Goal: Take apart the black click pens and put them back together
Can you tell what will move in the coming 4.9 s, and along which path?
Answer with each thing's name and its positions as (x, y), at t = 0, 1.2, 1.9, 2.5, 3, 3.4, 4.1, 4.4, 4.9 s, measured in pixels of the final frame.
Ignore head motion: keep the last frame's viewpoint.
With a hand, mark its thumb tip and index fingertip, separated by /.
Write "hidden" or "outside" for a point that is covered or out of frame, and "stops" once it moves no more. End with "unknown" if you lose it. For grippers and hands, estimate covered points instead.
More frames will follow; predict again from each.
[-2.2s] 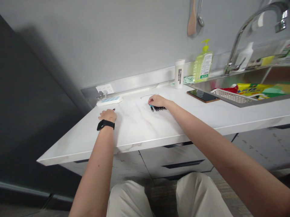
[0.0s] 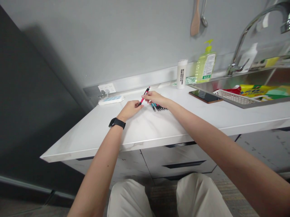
pink and black click pen: (144, 97) (144, 100) (146, 99) (146, 99) (146, 99) (146, 98) (146, 94) (150, 98) (149, 96)
left hand: (143, 106)/(139, 109) (143, 108)/(140, 108) (144, 108)/(141, 109) (142, 108)/(141, 108) (144, 107)/(142, 108) (144, 105)/(142, 106) (141, 102)/(143, 102) (149, 108)/(147, 109) (151, 109)/(150, 108)
right hand: (141, 97)/(145, 100) (141, 94)/(144, 97) (141, 103)/(143, 103) (141, 100)/(143, 102) (141, 97)/(143, 100) (140, 96)/(144, 100) (146, 84)/(147, 89) (149, 77)/(153, 87) (142, 82)/(149, 91)

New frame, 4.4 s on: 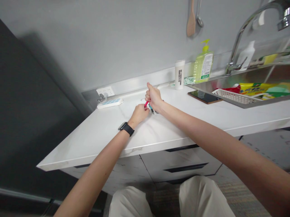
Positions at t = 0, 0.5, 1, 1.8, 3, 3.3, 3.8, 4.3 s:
pink and black click pen: (148, 102) (147, 100) (145, 101) (145, 101) (141, 102) (142, 104) (140, 102) (142, 104)
left hand: (148, 111)/(146, 112) (150, 112)/(148, 111) (154, 115)/(143, 111) (143, 110)/(142, 109) (137, 110)/(139, 111) (137, 110)/(139, 110) (135, 109)/(137, 109) (139, 112)/(138, 110)
right hand: (146, 80)/(151, 90) (139, 85)/(146, 94) (134, 88)/(147, 95) (145, 89)/(144, 97) (141, 99)/(142, 95) (143, 101)/(145, 96) stops

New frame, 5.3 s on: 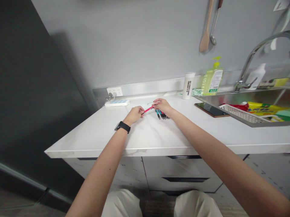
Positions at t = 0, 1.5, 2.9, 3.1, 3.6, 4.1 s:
pink and black click pen: (149, 109) (155, 110) (155, 107) (154, 107) (148, 114) (148, 115)
left hand: (143, 112)/(145, 113) (136, 116)/(139, 115) (136, 117)/(139, 116) (137, 117)/(139, 115) (136, 115)/(138, 114) (140, 112)/(141, 111)
right hand: (153, 108)/(154, 103) (159, 109)/(156, 104) (160, 106)/(156, 101) (158, 106)/(155, 102) (151, 115)/(150, 114) (148, 115)/(148, 114)

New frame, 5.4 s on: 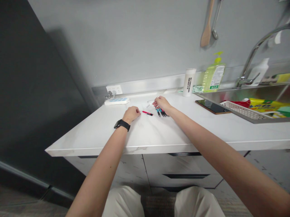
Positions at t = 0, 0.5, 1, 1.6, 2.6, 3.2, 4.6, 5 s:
thin white pen refill: (150, 104) (149, 106) (149, 106) (149, 106) (153, 106) (149, 117) stops
left hand: (139, 114)/(139, 114) (143, 106)/(143, 109) (145, 109)/(145, 110) (145, 109)/(145, 110) (141, 114)/(141, 115) (140, 114)/(139, 114) (141, 113)/(141, 113) (142, 115)/(141, 115)
right hand: (154, 101)/(155, 101) (154, 101)/(154, 102) (152, 102)/(152, 103) (153, 102)/(153, 102) (156, 100)/(155, 103) (147, 115)/(144, 111) (148, 111)/(147, 111) (150, 114)/(148, 113)

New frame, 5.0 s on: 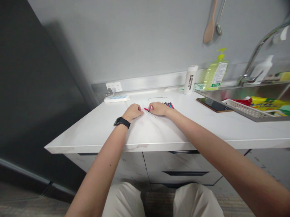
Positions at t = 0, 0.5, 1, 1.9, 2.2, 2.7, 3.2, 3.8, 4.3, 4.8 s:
left hand: (142, 113)/(141, 113) (146, 111)/(148, 112) (147, 113)/(148, 114) (141, 112)/(140, 113) (138, 110)/(136, 108) (138, 112)/(138, 108) (140, 111)/(139, 109) (146, 113)/(147, 114) (142, 110)/(143, 111) (145, 113)/(146, 114)
right hand: (150, 112)/(149, 110) (158, 105)/(153, 105) (152, 111)/(149, 112) (152, 110)/(149, 112) (152, 110)/(150, 111) (153, 113)/(151, 113) (153, 111)/(148, 112) (157, 109)/(151, 108) (154, 110)/(152, 111) (147, 109)/(146, 109)

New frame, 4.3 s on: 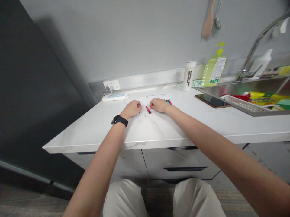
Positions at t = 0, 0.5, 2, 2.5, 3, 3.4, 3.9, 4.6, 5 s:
right hand: (152, 107)/(150, 108) (146, 107)/(145, 107) (148, 109)/(145, 109) (148, 111)/(145, 111) (150, 107)/(145, 109) (150, 106)/(146, 106) (148, 108)/(143, 109) (147, 107)/(144, 108) (147, 104)/(145, 105)

